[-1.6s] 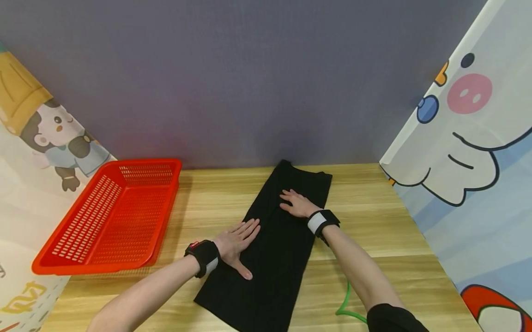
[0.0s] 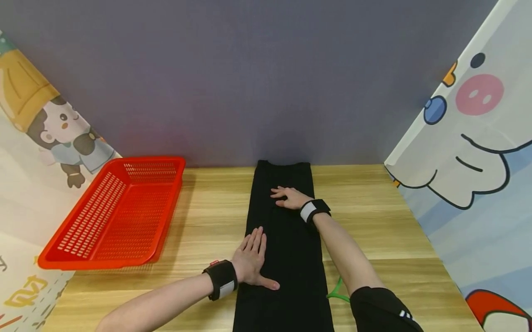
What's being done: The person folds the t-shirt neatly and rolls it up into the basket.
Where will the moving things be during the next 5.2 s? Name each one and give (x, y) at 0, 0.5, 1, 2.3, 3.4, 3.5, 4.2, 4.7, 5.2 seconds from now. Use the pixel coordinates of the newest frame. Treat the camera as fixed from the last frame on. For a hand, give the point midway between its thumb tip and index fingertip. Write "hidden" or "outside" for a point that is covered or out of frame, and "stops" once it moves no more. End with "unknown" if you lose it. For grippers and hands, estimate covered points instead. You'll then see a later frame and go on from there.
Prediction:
left hand: (275, 263) (277, 264) (277, 279) (264, 319) (265, 326) (265, 324) (274, 320) (275, 322) (270, 318)
right hand: (275, 200) (273, 200) (282, 208) (321, 319) (321, 315) (320, 313) (313, 307) (310, 302) (311, 300)

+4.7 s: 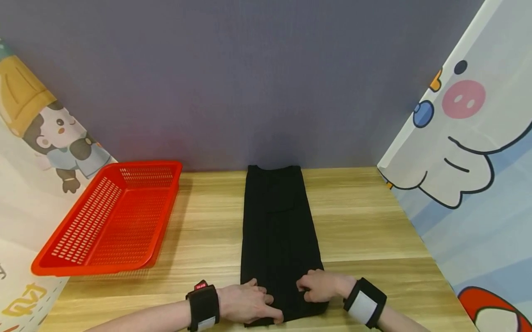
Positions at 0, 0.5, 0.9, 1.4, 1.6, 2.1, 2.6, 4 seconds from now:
left hand: (274, 323) (268, 320) (271, 325) (271, 314) (270, 313) (268, 315) (275, 307) (272, 302)
right hand: (308, 303) (309, 301) (307, 299) (304, 296) (305, 296) (305, 296) (305, 296) (301, 315)

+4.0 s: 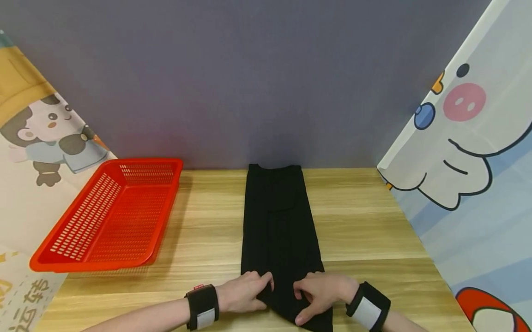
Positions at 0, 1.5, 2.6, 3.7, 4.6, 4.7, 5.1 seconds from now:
right hand: (301, 314) (299, 293) (296, 293) (296, 302) stops

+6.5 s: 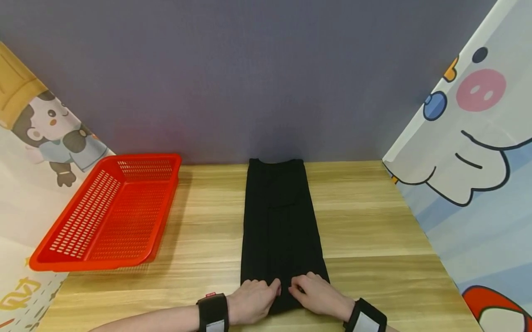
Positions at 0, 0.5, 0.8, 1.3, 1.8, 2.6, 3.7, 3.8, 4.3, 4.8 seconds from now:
left hand: (279, 301) (278, 300) (277, 300) (279, 312) (279, 305) (273, 297) (270, 296) stops

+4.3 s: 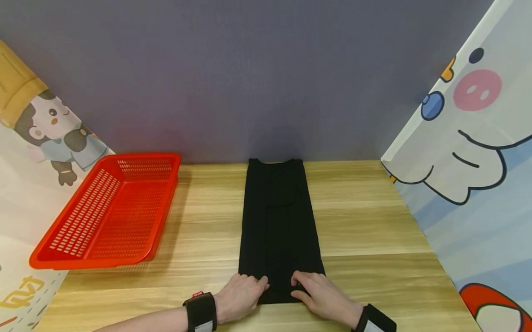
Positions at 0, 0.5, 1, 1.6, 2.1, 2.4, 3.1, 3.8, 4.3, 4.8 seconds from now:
left hand: (267, 293) (265, 293) (266, 292) (271, 303) (268, 295) (268, 292) (268, 293) (267, 301) (267, 296) (267, 292)
right hand: (293, 294) (295, 294) (292, 297) (294, 295) (295, 293) (300, 290) (299, 285) (296, 301) (300, 299) (294, 299)

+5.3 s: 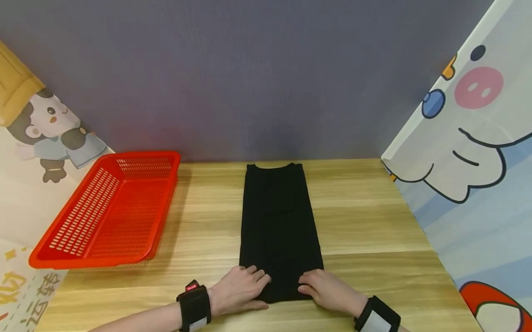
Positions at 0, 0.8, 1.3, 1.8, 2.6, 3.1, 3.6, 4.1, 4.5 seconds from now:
left hand: (268, 298) (267, 286) (272, 295) (268, 286) (269, 294) (269, 291) (269, 288) (273, 294) (273, 291)
right hand: (300, 293) (295, 292) (297, 289) (293, 290) (294, 284) (294, 291) (295, 287) stops

